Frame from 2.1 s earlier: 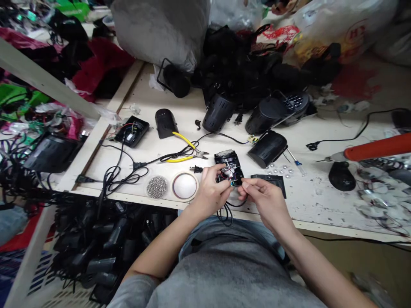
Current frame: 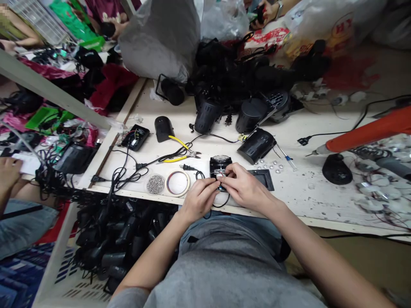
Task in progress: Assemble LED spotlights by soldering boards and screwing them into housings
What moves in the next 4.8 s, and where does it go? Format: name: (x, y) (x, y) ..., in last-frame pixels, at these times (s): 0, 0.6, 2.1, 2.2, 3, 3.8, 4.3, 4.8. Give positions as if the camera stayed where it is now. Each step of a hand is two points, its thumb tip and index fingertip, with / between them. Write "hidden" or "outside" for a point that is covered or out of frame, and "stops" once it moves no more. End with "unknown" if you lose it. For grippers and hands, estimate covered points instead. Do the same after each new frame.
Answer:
black spotlight body with circuit board and cord: (220, 172) (221, 172) (224, 173) (223, 175) (222, 175) (224, 179) stops
black half-shell housing cover: (256, 145) (256, 145) (256, 145) (256, 145) (260, 147) (226, 174) (228, 174) (230, 174)
left hand: (216, 191)/(220, 183) (211, 180)/(215, 181) (225, 193)/(221, 189) (224, 194)/(219, 189) (223, 194)/(212, 171) (221, 192)/(213, 164) stops
right hand: (224, 182)/(218, 181) (222, 180)/(220, 183) (226, 185)/(222, 188) (235, 178)/(226, 175) (251, 159)/(269, 131) (231, 192)/(222, 159) stops

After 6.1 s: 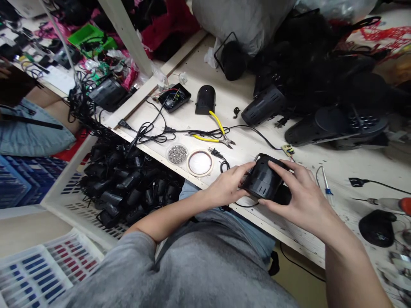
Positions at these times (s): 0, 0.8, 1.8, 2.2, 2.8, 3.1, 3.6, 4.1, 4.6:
black spotlight body with circuit board and cord: (260, 183) (258, 180) (249, 170) (250, 170) (238, 162) (241, 165) (240, 166) (248, 172) (254, 194)
black half-shell housing cover: (266, 179) (265, 177) (258, 169) (259, 170) (246, 160) (248, 164) (247, 164) (256, 171) (259, 193)
left hand: (251, 193)/(257, 163) (265, 184)/(247, 152) (254, 178)/(250, 171) (254, 180)/(248, 166) (240, 144)/(247, 150) (238, 147)/(244, 152) (241, 153)/(241, 153) (251, 177)/(247, 159) (259, 204)/(261, 183)
right hand: (262, 194)/(268, 162) (254, 198)/(264, 162) (244, 188)/(257, 168) (251, 190)/(258, 169) (258, 191)/(260, 192) (262, 187)/(257, 188) (263, 186)/(255, 194) (248, 195)/(271, 174) (272, 189)/(279, 181)

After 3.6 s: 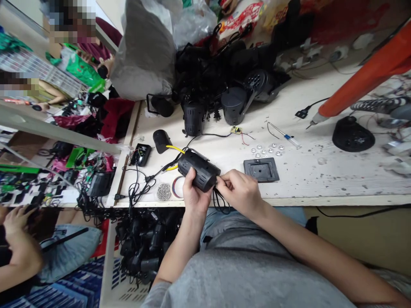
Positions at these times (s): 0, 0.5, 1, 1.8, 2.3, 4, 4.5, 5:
black spotlight body with circuit board and cord: (197, 174) (197, 177) (215, 188) (219, 192) (225, 192) (20, 234) (84, 188) (103, 177)
black half-shell housing cover: (198, 170) (198, 174) (215, 186) (215, 189) (223, 190) (16, 233) (82, 187) (101, 175)
left hand: (192, 165)/(197, 163) (196, 181)/(199, 166) (221, 193)/(222, 174) (233, 208)/(221, 174) (234, 197)/(222, 170) outside/(42, 208) (88, 179)/(86, 183) (105, 170)/(101, 177)
right hand: (220, 177)/(222, 187) (204, 194)/(212, 167) (222, 176)/(226, 166) (223, 192)/(219, 172) (216, 161)/(218, 168) (194, 190)/(203, 187) (203, 197)/(211, 198) (198, 198)/(207, 200)

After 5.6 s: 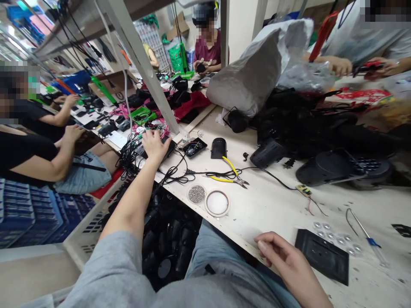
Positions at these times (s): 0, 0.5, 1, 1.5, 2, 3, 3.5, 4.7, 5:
black spotlight body with circuit board and cord: (164, 149) (166, 154) stops
black half-shell housing cover: (164, 147) (166, 152) stops
black cylindrical spotlight: (267, 154) (267, 154) (267, 154) (274, 147) (281, 136) (262, 146) (256, 147) stops
black spotlight body with circuit board and cord: (324, 168) (324, 168) (324, 168) (324, 168) (324, 168) (300, 190) (284, 205) (276, 221) (276, 233)
black half-shell housing cover: hidden hidden hidden hidden hidden hidden (289, 204) (280, 220) (280, 232)
left hand: (170, 138)/(160, 133) (177, 153)/(166, 141) (176, 156)/(168, 144) (275, 166)/(265, 134) (286, 145)/(277, 133) (260, 158)/(257, 135) (280, 203)/(277, 191) (270, 193)/(279, 201) (274, 210)/(283, 220)
right hand: (255, 238)/(254, 245) (261, 244)/(258, 250) (263, 248)/(260, 252) (327, 276)/(316, 275) (377, 226)/(371, 219) unknown

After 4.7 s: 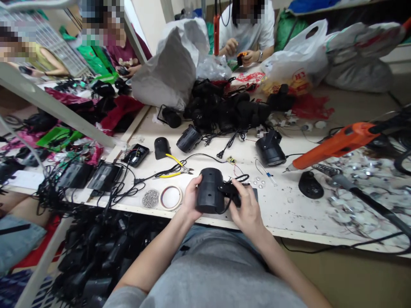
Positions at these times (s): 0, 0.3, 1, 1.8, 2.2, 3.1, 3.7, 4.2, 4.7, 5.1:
black spotlight body with circuit board and cord: (211, 192) (213, 201) (199, 200) (216, 202) (215, 200) (219, 193) (222, 191) (219, 190) (219, 193) (219, 195)
black half-shell housing cover: (210, 190) (212, 199) (199, 198) (216, 200) (215, 198) (219, 191) (221, 189) (217, 189) (219, 193) (218, 193)
orange electric screwdriver: (334, 145) (334, 145) (334, 145) (322, 172) (285, 180) (258, 199) (263, 187) (268, 177) (233, 172) (240, 167)
left hand: (200, 172)/(211, 176) (204, 184)/(216, 188) (199, 192)/(194, 168) (221, 193)/(215, 178) (218, 190)/(214, 175) (222, 197)/(221, 182) (223, 196)/(217, 183) (223, 197)/(215, 182) (223, 197)/(216, 185) (224, 200)/(215, 182)
right hand: (230, 197)/(231, 180) (232, 195)/(223, 182) (255, 197)/(249, 189) (307, 182)/(295, 155) (340, 191)/(261, 164) (235, 200)/(226, 180) unknown

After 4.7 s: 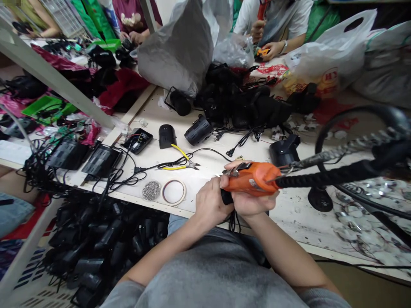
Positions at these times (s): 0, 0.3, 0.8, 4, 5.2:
black spotlight body with circuit board and cord: (226, 194) (226, 196) (212, 204) (222, 201) (217, 197)
black half-shell housing cover: (226, 194) (226, 194) (211, 203) (221, 199) (246, 163)
orange electric screwdriver: (254, 179) (260, 174) (259, 196) (319, 193) (319, 193)
left hand: (230, 199)/(224, 186) (231, 202)/(223, 182) (220, 215)/(209, 189) (224, 218)/(207, 197) (220, 210)/(206, 191)
right hand: (276, 188)/(231, 169) (281, 182)/(243, 163) (288, 217)/(221, 185) unknown

